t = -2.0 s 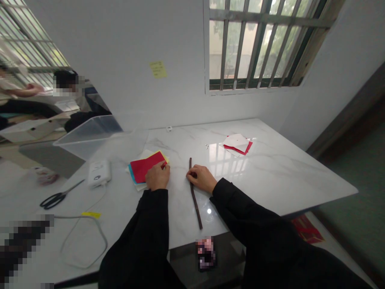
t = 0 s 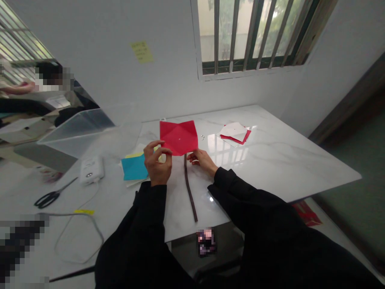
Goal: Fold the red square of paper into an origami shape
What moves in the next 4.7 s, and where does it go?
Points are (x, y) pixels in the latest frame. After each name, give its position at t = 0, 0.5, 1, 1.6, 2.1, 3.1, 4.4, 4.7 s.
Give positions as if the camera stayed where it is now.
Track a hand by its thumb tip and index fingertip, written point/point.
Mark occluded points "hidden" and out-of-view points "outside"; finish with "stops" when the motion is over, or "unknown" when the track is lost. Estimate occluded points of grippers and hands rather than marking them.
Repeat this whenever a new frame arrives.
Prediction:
red origami paper: (179, 137) (184, 146) (185, 147) (185, 149) (183, 149) (187, 151) stops
left hand: (168, 151)/(170, 154) (174, 155)/(177, 157) (170, 151)/(163, 143) (181, 151)/(182, 149) (183, 152)/(180, 149) (185, 153)/(186, 152) stops
right hand: (190, 146)/(186, 154) (197, 141)/(194, 144) (194, 150)/(198, 148) (193, 150)/(198, 150) (203, 136)/(195, 148) (188, 154)/(188, 155) stops

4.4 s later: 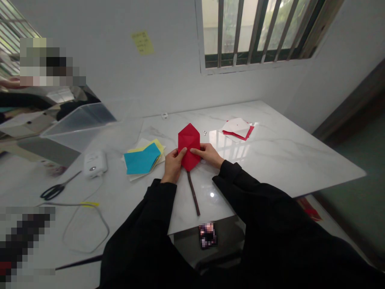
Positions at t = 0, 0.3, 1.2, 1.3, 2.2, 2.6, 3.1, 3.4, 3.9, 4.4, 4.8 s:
right hand: (190, 150)/(190, 150) (189, 151)/(190, 150) (190, 148)/(190, 150) (190, 149)/(190, 150) (189, 150)/(194, 155) (188, 151)/(193, 154) (189, 150)/(191, 151) (189, 148)/(192, 152) (190, 147)/(192, 151) (189, 149)/(192, 153) (193, 140)/(191, 150)

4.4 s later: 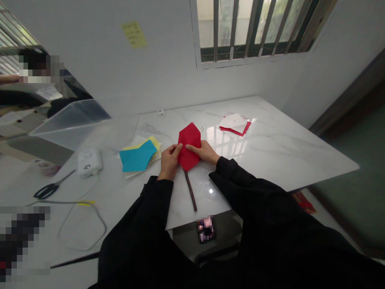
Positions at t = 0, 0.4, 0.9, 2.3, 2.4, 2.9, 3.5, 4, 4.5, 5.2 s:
right hand: (185, 146)/(189, 150) (189, 137)/(188, 147) (189, 137)/(190, 148) (187, 144)/(187, 145) (186, 145)/(187, 145) (186, 145)/(187, 146) (185, 145)/(187, 147) (185, 148)/(185, 149) (188, 144)/(189, 144) (192, 140)/(193, 141)

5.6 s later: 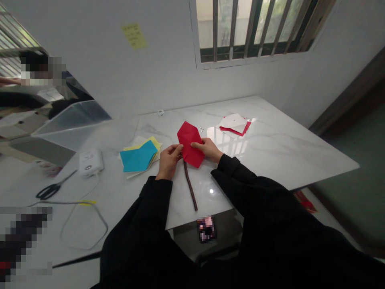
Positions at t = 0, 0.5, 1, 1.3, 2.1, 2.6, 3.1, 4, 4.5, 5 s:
left hand: (185, 145)/(183, 146) (181, 144)/(177, 147) (186, 147)/(181, 144) (186, 148)/(181, 141) (194, 153)/(191, 150) (188, 149)/(175, 135) (188, 149)/(179, 140) (179, 144)/(179, 148) (192, 150)/(190, 149) (193, 151)/(191, 150)

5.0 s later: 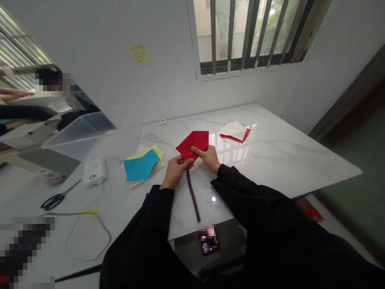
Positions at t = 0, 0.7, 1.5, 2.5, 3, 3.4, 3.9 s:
red origami paper: (193, 145) (195, 145) (189, 152) (185, 154) stops
left hand: (195, 159)/(193, 158) (190, 155)/(187, 154) (186, 153)/(184, 152) (184, 153)/(183, 153) (187, 155)/(186, 153) stops
right hand: (191, 147)/(196, 152) (192, 147)/(196, 149) (197, 144)/(201, 145) (191, 146)/(192, 155) (195, 143)/(194, 154) (194, 145)/(197, 153) (189, 153)/(190, 155)

